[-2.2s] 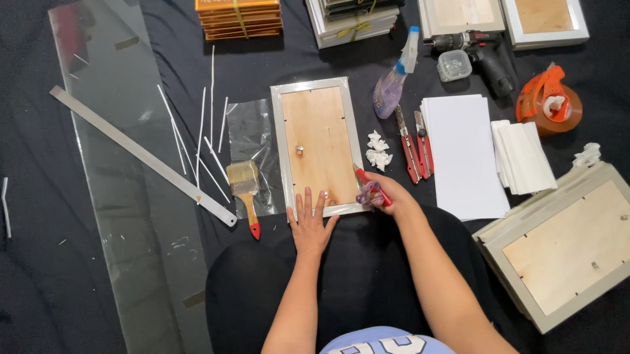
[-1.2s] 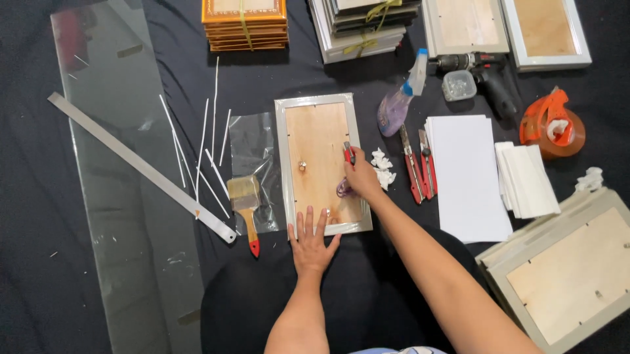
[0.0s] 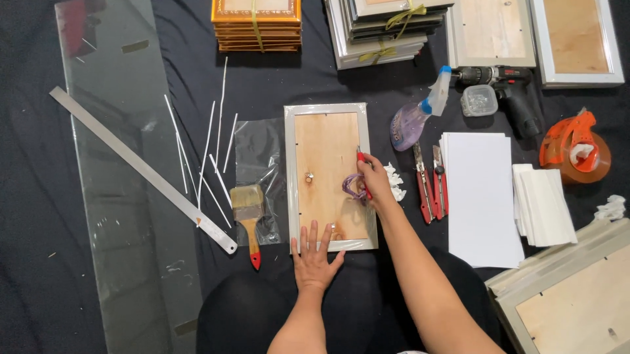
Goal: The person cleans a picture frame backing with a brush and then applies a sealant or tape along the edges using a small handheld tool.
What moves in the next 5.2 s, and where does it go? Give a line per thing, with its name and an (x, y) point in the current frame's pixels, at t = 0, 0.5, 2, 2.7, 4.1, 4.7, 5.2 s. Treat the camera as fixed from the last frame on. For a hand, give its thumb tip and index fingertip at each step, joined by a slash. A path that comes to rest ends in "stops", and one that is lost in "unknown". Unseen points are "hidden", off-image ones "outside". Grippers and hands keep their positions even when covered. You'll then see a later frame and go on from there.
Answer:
red utility knife with purple cord: (363, 171) (377, 169) (340, 129) (340, 126) (360, 108) (320, 143) (317, 145)
right hand: (360, 161)/(361, 154) (375, 157)/(368, 162) (337, 130)/(339, 122) (336, 131)/(340, 118) (345, 109)/(349, 113) (320, 145)/(310, 135) (312, 148)/(308, 136)

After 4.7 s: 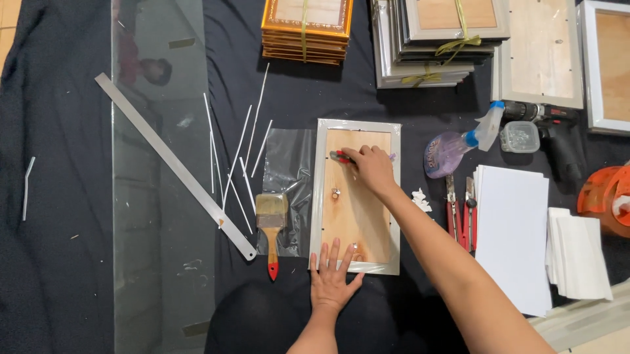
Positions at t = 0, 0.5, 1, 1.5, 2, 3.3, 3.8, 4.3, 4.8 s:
red utility knife with purple cord: (352, 159) (349, 161) (349, 162) (347, 170) (311, 165) (389, 197) (352, 237) (346, 227) (344, 235)
right hand: (352, 161)/(344, 150) (344, 163)/(341, 151) (344, 168)/(337, 151) (343, 164)/(327, 157) (296, 158)/(310, 169) (396, 198)/(390, 197) (346, 245)/(346, 233) (344, 235)/(343, 222) (336, 242)/(338, 233)

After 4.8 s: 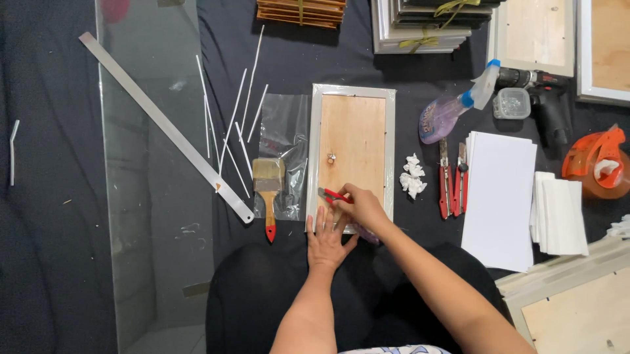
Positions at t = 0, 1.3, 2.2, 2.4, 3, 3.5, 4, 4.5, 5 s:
red utility knife with purple cord: (343, 199) (303, 223) (427, 220) (419, 204) (418, 219) (394, 222) (394, 222) (401, 231) (404, 232)
left hand: (360, 236)/(347, 215) (370, 234)/(349, 232) (359, 234)/(343, 206) (360, 234)/(344, 206) (354, 219)/(341, 208) (346, 223)/(345, 207) (349, 217)/(346, 205) (355, 219)/(348, 203) (374, 230)/(381, 196)
right hand: (334, 205)/(336, 197) (279, 203)/(293, 202) (429, 210)/(416, 205) (409, 195)/(406, 213) (408, 211)/(408, 220) (392, 223)/(395, 210) (395, 227)/(396, 211) (396, 218)/(396, 207) (396, 211)/(394, 207)

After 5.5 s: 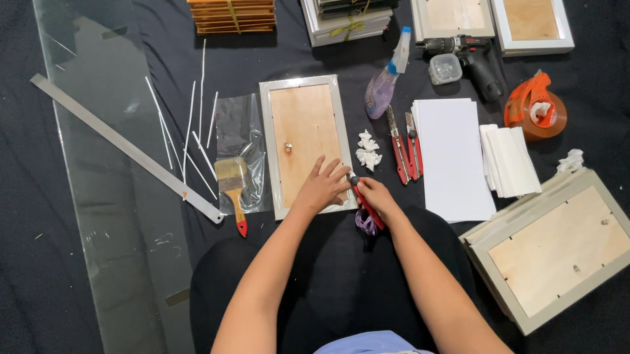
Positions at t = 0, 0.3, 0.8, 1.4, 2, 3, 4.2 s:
red utility knife with purple cord: (365, 200) (361, 191) (367, 199) (359, 192) (369, 183) (381, 183) (381, 183)
left hand: (341, 205)/(348, 185) (341, 203)/(347, 185) (341, 202)/(345, 186) (339, 202)/(344, 187) (339, 205)/(350, 189) (349, 194)/(349, 188) (351, 201)/(350, 202)
right hand: (356, 183)/(355, 181) (357, 187)/(359, 182) (362, 183)/(360, 184) (358, 175)/(357, 186) (377, 170)/(373, 179) (347, 183)/(342, 164) (326, 134)/(344, 141)

